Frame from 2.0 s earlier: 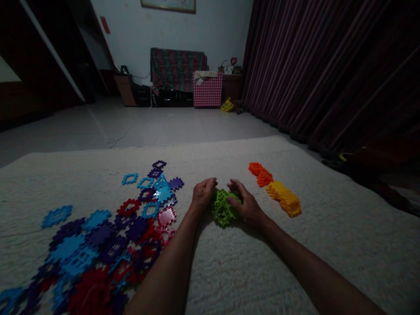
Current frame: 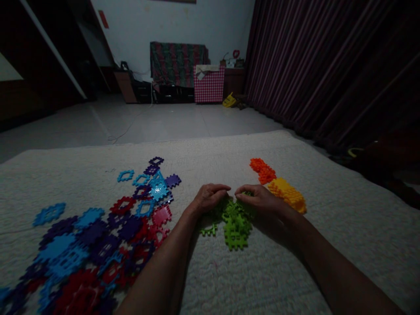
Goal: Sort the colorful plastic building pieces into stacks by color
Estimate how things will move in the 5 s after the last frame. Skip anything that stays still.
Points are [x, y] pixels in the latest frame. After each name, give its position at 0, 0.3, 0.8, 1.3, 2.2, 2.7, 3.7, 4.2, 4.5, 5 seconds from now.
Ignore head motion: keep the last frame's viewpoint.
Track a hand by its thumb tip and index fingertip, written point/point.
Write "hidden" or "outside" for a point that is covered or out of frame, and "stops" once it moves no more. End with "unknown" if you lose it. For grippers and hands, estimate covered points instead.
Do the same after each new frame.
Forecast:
green window tile: hidden [244, 185] [231, 197] [233, 184] [229, 168] [229, 167] [228, 167] [228, 167] [228, 167] hidden
solid green square tile: hidden hidden hidden [242, 205] [242, 205] [242, 205] [240, 206] [232, 183] [231, 183] [230, 166]
left hand: [225, 192]/[230, 191] [222, 184]/[223, 181] [219, 180]/[219, 178] [219, 180]/[218, 178] [216, 179]/[217, 177] [214, 177]/[213, 175] [203, 175]/[203, 172] stops
right hand: [236, 195]/[235, 199] [242, 180]/[239, 177] [240, 194]/[233, 185] [237, 180]/[230, 181] [225, 171]/[232, 160] [227, 170]/[233, 161] [248, 214]/[234, 195] [240, 188]/[228, 175] [238, 188]/[229, 177] [235, 169]/[229, 158]

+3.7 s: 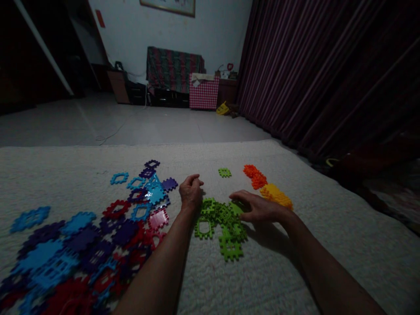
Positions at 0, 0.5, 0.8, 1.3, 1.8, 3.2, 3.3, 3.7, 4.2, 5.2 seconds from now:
solid green square tile: [236, 210] [228, 188] [228, 188] [225, 172] stops
green cutout tile: hidden [209, 205] [209, 205] [209, 205] [209, 205] [209, 205] [209, 205] [209, 205] [210, 201] [228, 187]
right hand: [243, 218]/[230, 200] [235, 193]/[225, 180] [234, 193]/[225, 182] [230, 175]/[225, 164] [228, 177]/[224, 164] [220, 174]/[226, 164] [221, 173]/[226, 163] [213, 218]/[207, 196] [220, 206]/[210, 195] [231, 193]/[223, 182]

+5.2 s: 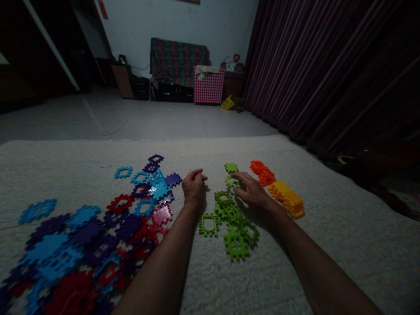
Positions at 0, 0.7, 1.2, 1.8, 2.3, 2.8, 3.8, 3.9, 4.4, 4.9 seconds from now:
green cutout tile: [233, 183] [237, 181] [232, 167] [231, 166] [231, 165] [231, 166] [231, 166] [231, 166] [231, 166] hidden
green open frame tile: [223, 198] [223, 198] [223, 198] [223, 198] [223, 198] [222, 197] [228, 191] [228, 190] [228, 177] [231, 163]
right hand: [236, 189]/[228, 177] [234, 185]/[238, 172] [228, 168]/[234, 159] [225, 169]/[234, 158] [225, 169]/[233, 159] [219, 193]/[223, 185] [226, 186]/[234, 181] [225, 190]/[232, 183] [226, 181]/[230, 175] [228, 164]/[233, 160]

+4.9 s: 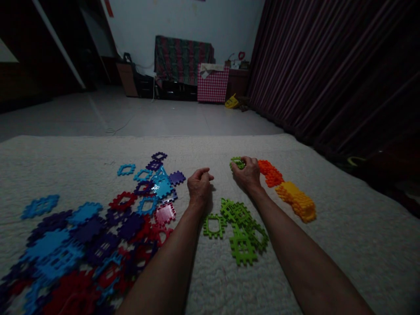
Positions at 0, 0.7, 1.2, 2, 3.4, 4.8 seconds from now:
green toothed tile: [234, 209] [234, 209] [233, 208] [240, 186] [238, 163] hidden
green lattice tile: hidden hidden hidden [230, 209] [229, 207] [239, 162]
right hand: [233, 163]/[239, 159] [233, 175]/[230, 175] [236, 216]/[236, 203] [242, 193]/[240, 186] [229, 210]/[228, 196] [236, 163]/[241, 157]

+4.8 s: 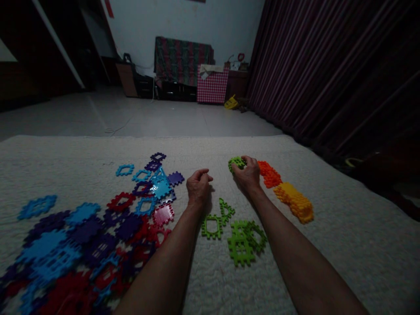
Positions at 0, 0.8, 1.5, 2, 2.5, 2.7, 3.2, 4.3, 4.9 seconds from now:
green square frame tile: [256, 236] [256, 236] [256, 236] [256, 236] [256, 236] [252, 235] [246, 202] [247, 195] [243, 184]
right hand: [234, 164]/[240, 158] [228, 169]/[245, 154] [229, 169]/[243, 156] [230, 174]/[248, 156] [242, 206]/[241, 210] [249, 245]/[240, 219] [245, 206]/[245, 199] [246, 200]/[247, 192] [240, 189]/[244, 180]

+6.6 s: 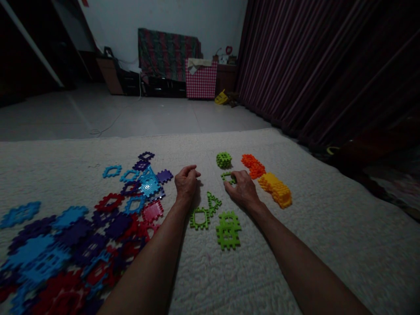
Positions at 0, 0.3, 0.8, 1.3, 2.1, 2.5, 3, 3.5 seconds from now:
green square frame tile: [229, 178] [229, 176] [228, 161] [228, 162] [225, 159] stops
green square frame tile: [199, 219] [199, 219] [199, 219] [199, 219] [199, 219] [199, 219] [199, 219] [205, 212]
left hand: [197, 172]/[197, 166] [197, 172]/[197, 167] [197, 171]/[197, 166] [196, 172]/[197, 166] [196, 172]/[197, 166] [196, 172]/[196, 166] [195, 172]/[197, 166] [195, 182]/[198, 175]
right hand: [227, 182]/[229, 176] [227, 179]/[230, 173] [225, 167]/[232, 157] [226, 168]/[232, 158] [228, 168]/[233, 159] [216, 186]/[214, 185] [204, 218]/[199, 200] [212, 206]/[213, 204]

